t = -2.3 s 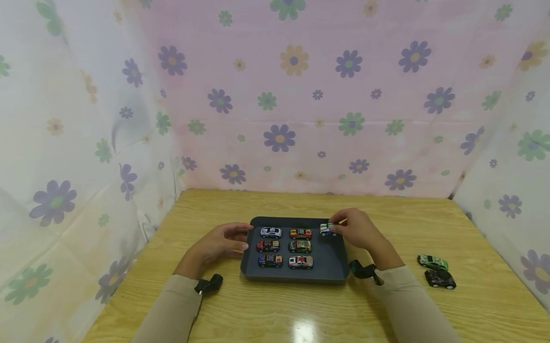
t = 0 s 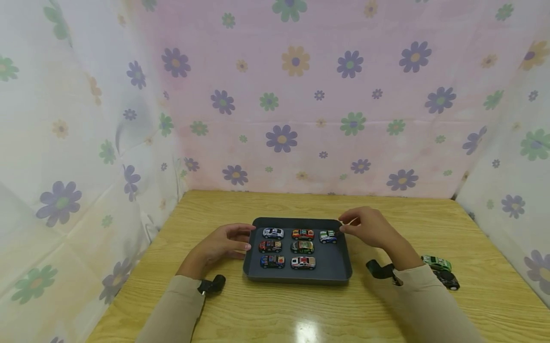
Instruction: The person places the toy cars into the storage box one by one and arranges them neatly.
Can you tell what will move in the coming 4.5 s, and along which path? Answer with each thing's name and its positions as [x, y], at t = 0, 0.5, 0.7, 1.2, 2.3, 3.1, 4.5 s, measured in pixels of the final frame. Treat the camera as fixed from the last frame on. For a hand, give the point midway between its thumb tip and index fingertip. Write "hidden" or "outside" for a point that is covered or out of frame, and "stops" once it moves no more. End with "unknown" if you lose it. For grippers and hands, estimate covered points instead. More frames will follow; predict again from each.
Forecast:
green toy car: [437, 263] [437, 263] [437, 263] [437, 263] [435, 262] [434, 262] [400, 227]
right hand: [334, 224] [370, 229] [387, 231] [427, 245] [433, 259] [432, 259] [398, 225]

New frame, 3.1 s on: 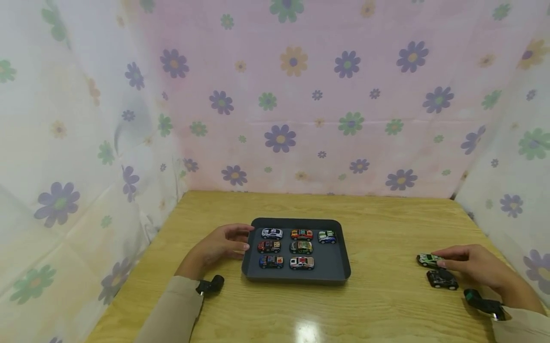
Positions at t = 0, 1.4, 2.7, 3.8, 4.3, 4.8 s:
green toy car: [431, 261] [397, 227] [346, 225] [328, 245] stops
right hand: [431, 258] [397, 225] [342, 224] [324, 243] [325, 247] [326, 247]

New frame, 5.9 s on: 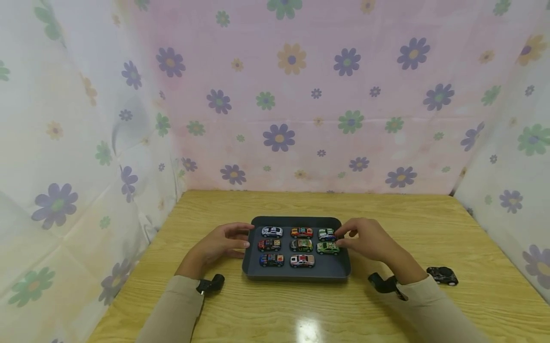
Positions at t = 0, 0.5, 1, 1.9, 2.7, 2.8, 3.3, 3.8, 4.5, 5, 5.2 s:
black toy car: [443, 275] [443, 275] [443, 275] [441, 277] [438, 275] [436, 274] [424, 265] [411, 255] [389, 244] [374, 236] [365, 234]
right hand: [331, 240] [358, 238] [398, 249] [435, 271] [431, 272] [430, 271] [419, 264] [406, 255] [384, 245] [370, 237] [362, 235]

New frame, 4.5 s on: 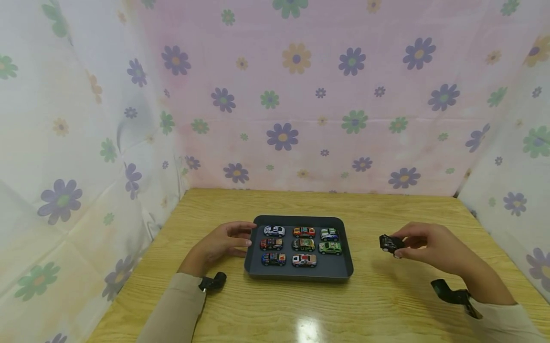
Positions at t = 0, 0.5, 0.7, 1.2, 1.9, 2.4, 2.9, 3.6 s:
black toy car: [393, 244] [377, 236] [368, 234] [354, 231] [339, 242] [335, 250] [335, 259] [334, 260]
right hand: [387, 245] [373, 237] [365, 235] [351, 231] [335, 239] [329, 250] [328, 258] [328, 258]

